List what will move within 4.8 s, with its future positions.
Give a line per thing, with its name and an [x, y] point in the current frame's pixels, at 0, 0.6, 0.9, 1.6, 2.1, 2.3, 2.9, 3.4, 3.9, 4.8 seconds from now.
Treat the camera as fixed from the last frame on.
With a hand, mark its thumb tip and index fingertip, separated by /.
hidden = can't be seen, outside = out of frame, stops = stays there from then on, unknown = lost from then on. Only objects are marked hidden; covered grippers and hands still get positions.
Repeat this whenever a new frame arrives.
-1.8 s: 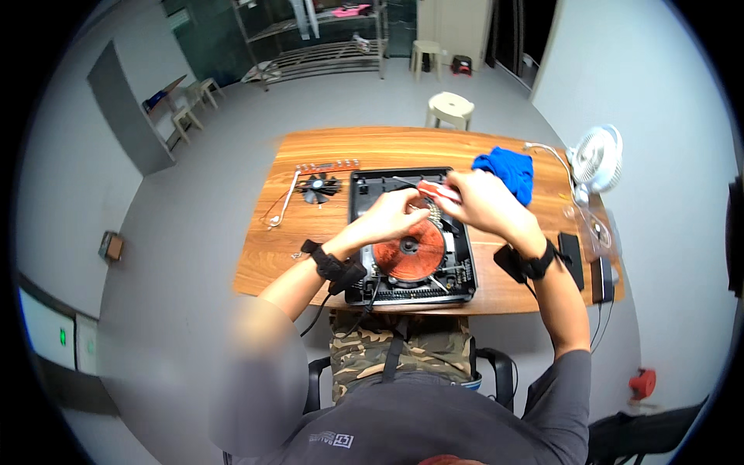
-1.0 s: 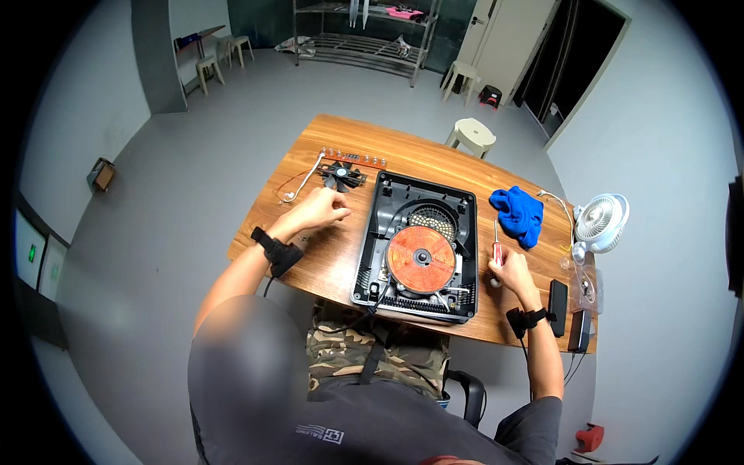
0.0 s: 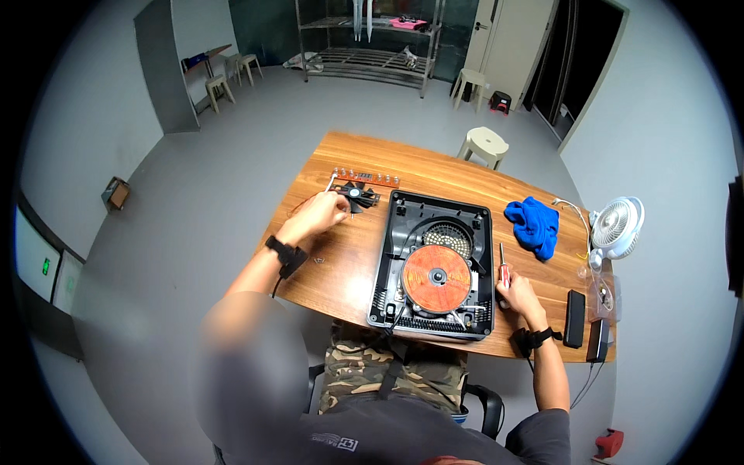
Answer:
red and white screwdriver: [503, 273] [515, 271] [515, 271] [516, 276] [516, 279] [516, 279] [513, 277] [526, 274] stops
black cooling fan: [356, 194] [361, 197] [361, 199] [368, 169] [358, 183] [363, 181] [402, 186] [439, 198] [457, 200] [451, 193]
blue cloth: [534, 226] [534, 226] [534, 226] [534, 226] [534, 226] [534, 226] [534, 226] [530, 218] [529, 214] [466, 163]
left hand: [344, 215]/[344, 207] [352, 202]/[360, 189] [353, 202]/[362, 189] [362, 170]/[370, 155] [355, 183]/[360, 171] [361, 182]/[366, 168] [395, 190]/[403, 175] [435, 209]/[437, 190] [453, 198]/[459, 188] [441, 164]/[467, 164]
right hand: [500, 283]/[509, 284] [497, 284]/[506, 284] [496, 284]/[505, 283] [496, 281]/[505, 280] [496, 281]/[504, 280] [496, 281]/[505, 280] [494, 272]/[509, 282] [515, 231]/[525, 211] [539, 195]/[549, 184] [445, 175]/[482, 131]

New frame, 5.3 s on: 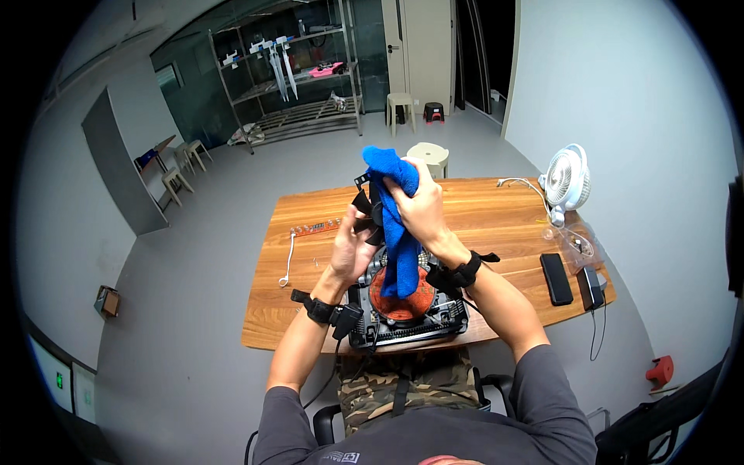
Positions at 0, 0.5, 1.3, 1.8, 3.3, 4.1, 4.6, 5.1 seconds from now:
black cooling fan: [371, 212] [361, 224] [370, 223] [360, 223] [362, 228] [352, 208] [347, 210] [347, 210]
blue cloth: [394, 209] [393, 214] [404, 213] [393, 225] [399, 223] [390, 214] [406, 212] [385, 219]
left hand: [347, 205]/[380, 207] [379, 226]/[380, 222] [375, 227]/[374, 225] [370, 228]/[373, 218] [371, 231]/[373, 217] [365, 216]/[367, 210] [350, 213]/[352, 210] [357, 213]/[363, 211]
right hand: [388, 179]/[399, 161] [385, 209]/[392, 176] [409, 186]/[404, 175] [385, 220]/[383, 191] [388, 223]/[380, 196] [378, 210]/[382, 182] [399, 196]/[401, 175] [371, 224]/[377, 185]

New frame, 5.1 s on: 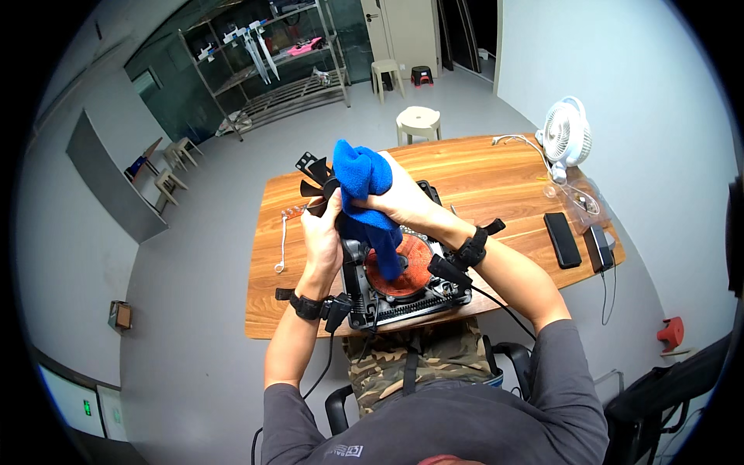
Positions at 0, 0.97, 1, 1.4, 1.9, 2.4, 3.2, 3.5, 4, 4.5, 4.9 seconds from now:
black cooling fan: [325, 188] [351, 203] [351, 205] [357, 204] [350, 203] [310, 186] [325, 189] [316, 191] [348, 213] [358, 217] [371, 218]
blue cloth: [366, 193] [365, 172] [367, 173] [372, 174] [376, 168] [342, 198] [382, 189] [432, 143] [471, 172] [463, 194] [478, 190]
left hand: [337, 190]/[344, 186] [329, 195]/[356, 198] [329, 195]/[356, 198] [326, 202]/[358, 202] [346, 201]/[351, 204] [332, 199]/[337, 192] [316, 187]/[329, 186] [306, 186]/[322, 189] [344, 201]/[342, 206] [358, 206]/[351, 211] [374, 207]/[365, 209]
right hand: [351, 200]/[355, 157] [362, 172]/[355, 141] [361, 173]/[357, 141] [362, 177]/[367, 153] [375, 149]/[374, 133] [342, 216]/[349, 158] [381, 189]/[370, 158] [436, 128]/[437, 105] [480, 170]/[478, 156] [466, 206]/[462, 172] [403, 211]/[386, 195]

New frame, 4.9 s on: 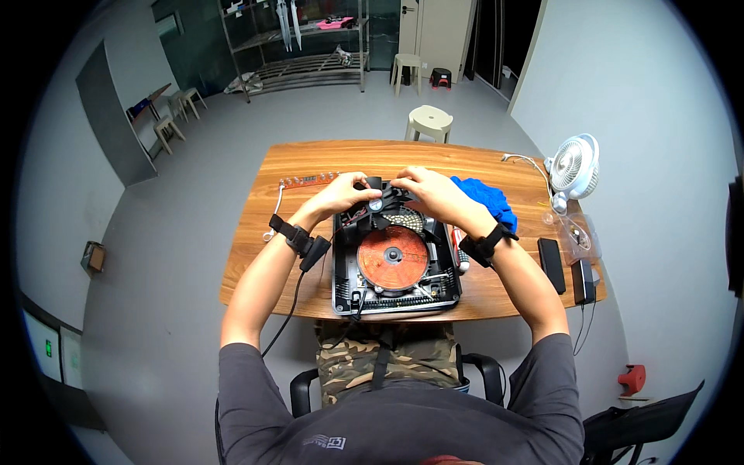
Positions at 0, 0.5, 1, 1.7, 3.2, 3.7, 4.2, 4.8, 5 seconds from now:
black cooling fan: [375, 205] [395, 195] [399, 202] [398, 215] stops
left hand: [380, 195]/[369, 194] [365, 196]/[363, 184] [368, 211]/[369, 196] [368, 225]/[368, 210] [369, 225]/[366, 213] [368, 226]/[366, 214] [353, 219]/[354, 215] [348, 233]/[348, 229] [346, 237]/[347, 232]
right hand: [409, 205]/[396, 185] [419, 203]/[414, 187] [422, 209]/[419, 196] [418, 222]/[417, 208] [423, 220]/[418, 208] [428, 222]/[421, 211] stops

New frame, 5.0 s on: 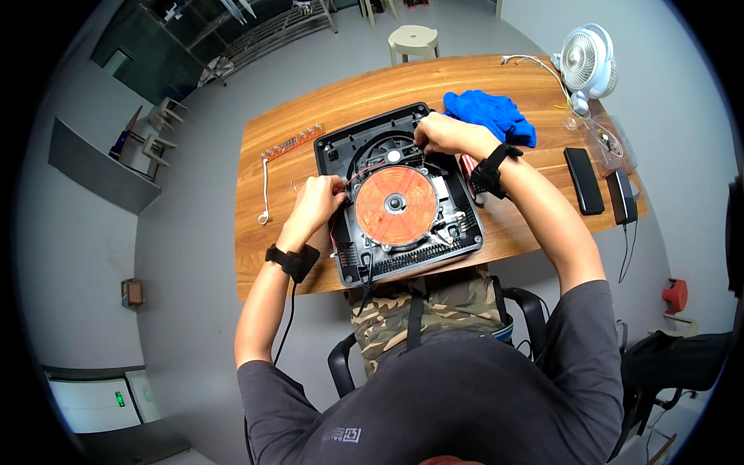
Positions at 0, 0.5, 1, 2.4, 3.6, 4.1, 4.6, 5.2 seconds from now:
left hand: [342, 194]/[342, 187] [341, 196]/[339, 190] [340, 194]/[339, 186] [352, 239]/[352, 235] [351, 234]/[351, 227] [354, 235]/[354, 228] [353, 237]/[351, 230] [360, 237]/[356, 230]

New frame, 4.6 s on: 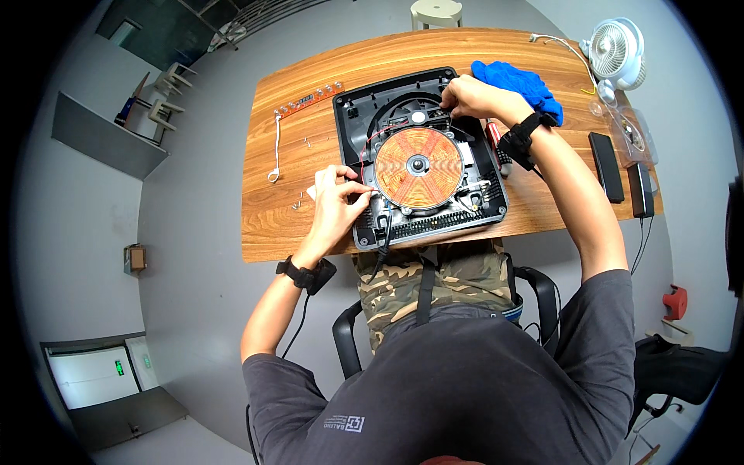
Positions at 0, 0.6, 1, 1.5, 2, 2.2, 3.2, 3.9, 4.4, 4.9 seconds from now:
left hand: [369, 198]/[368, 191] [376, 199]/[373, 191] [376, 203]/[372, 194] [374, 135]/[376, 125] [368, 138]/[392, 134] [367, 138]/[389, 134] [294, 161]/[296, 153] [314, 142]/[313, 137] [310, 140]/[312, 138] [325, 132]/[328, 133]

